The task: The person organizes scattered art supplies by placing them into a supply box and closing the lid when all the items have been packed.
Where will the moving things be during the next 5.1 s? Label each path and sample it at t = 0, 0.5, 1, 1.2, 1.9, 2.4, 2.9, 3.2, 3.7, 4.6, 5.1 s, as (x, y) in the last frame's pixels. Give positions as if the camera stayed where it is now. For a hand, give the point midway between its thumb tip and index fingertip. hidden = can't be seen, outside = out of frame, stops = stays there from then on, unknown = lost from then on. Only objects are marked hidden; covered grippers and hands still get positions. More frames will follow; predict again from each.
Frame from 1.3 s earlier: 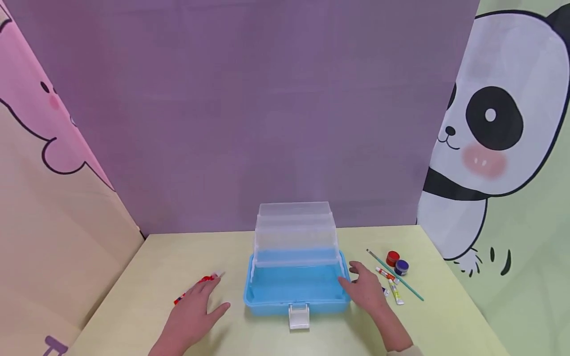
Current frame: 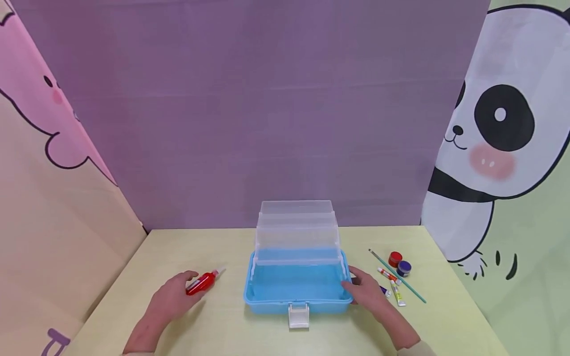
red squeeze bottle: (198, 287) (199, 286) (199, 286) (199, 286) (203, 282) (211, 280) (228, 278) (246, 273) (262, 268) (280, 273) (282, 276)
left hand: (197, 281) (196, 286) (195, 288) (195, 288) (199, 284) (208, 281) (225, 278) (240, 274) (254, 269) (270, 274) (273, 276)

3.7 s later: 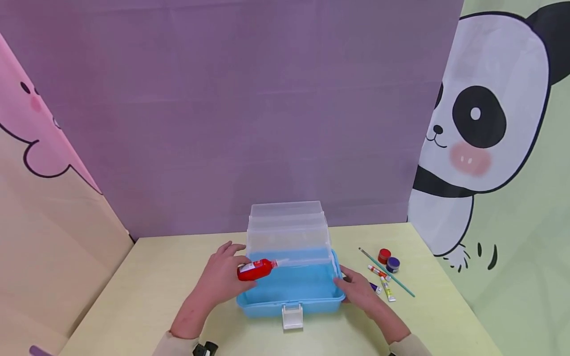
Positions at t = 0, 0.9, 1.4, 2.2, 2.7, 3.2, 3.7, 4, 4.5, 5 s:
red squeeze bottle: (254, 271) (272, 275) (274, 278) (269, 298) stops
left hand: (246, 272) (263, 277) (266, 278) (267, 273) (255, 268) (240, 265) (235, 272) (234, 276) stops

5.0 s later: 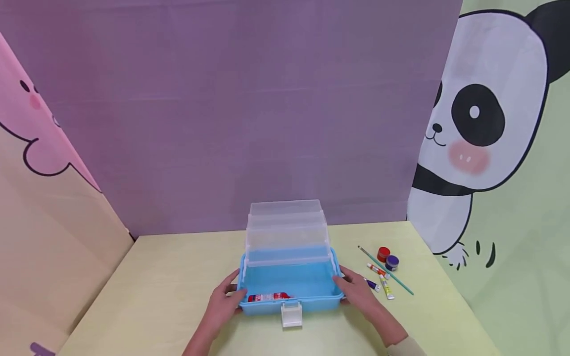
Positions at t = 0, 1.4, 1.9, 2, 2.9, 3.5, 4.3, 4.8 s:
purple paint tube: (371, 285) (371, 285) (371, 285) (365, 280) (366, 282) (367, 282) (365, 276) (354, 261)
right hand: (325, 268) (332, 269) (348, 275) (352, 275) (365, 286) (363, 287) (362, 281) (352, 264)

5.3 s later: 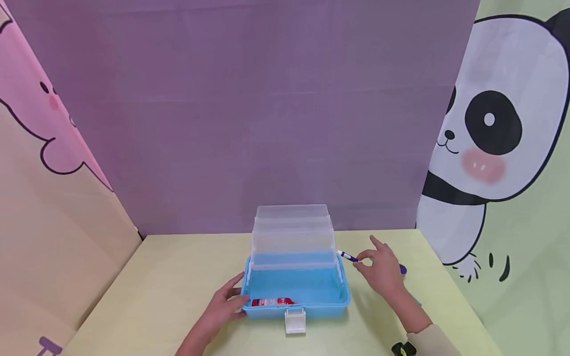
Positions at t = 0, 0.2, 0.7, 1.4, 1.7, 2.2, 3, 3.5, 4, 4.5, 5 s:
purple paint tube: (349, 257) (344, 255) (329, 247) (321, 247) (318, 248) (312, 252) stops
right hand: (346, 259) (342, 258) (329, 249) (320, 249) (318, 250) (316, 250) (342, 254) (359, 264) (368, 275) (376, 285) (384, 295)

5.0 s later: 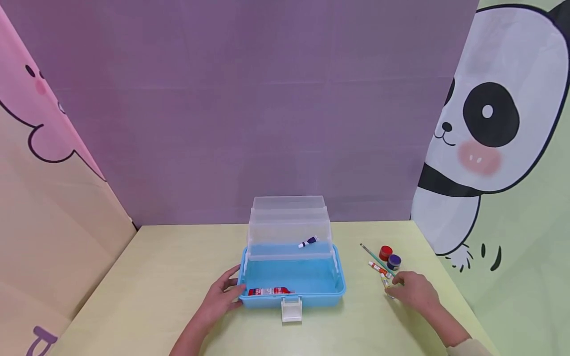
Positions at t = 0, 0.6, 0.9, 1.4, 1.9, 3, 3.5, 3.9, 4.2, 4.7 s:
yellow paint tube: (387, 284) (387, 285) (388, 286) (387, 287) (379, 287) (367, 275) (358, 266) (351, 260) (345, 255) (336, 248)
right hand: (378, 284) (381, 291) (381, 292) (382, 294) (378, 291) (366, 280) (359, 270) (352, 263) (346, 257) (337, 250)

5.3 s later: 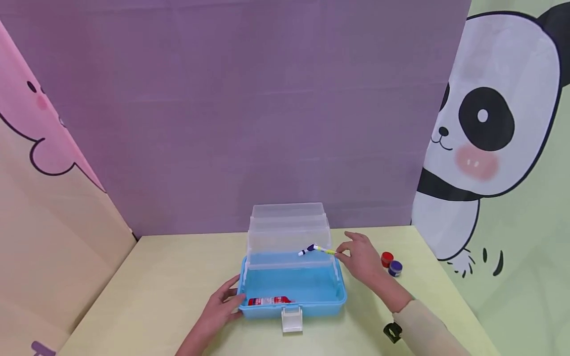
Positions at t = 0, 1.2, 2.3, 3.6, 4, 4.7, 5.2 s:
yellow paint tube: (326, 250) (315, 252) (318, 260) stops
right hand: (327, 253) (317, 252) (326, 249) (356, 259) (363, 266) (372, 273) (375, 277)

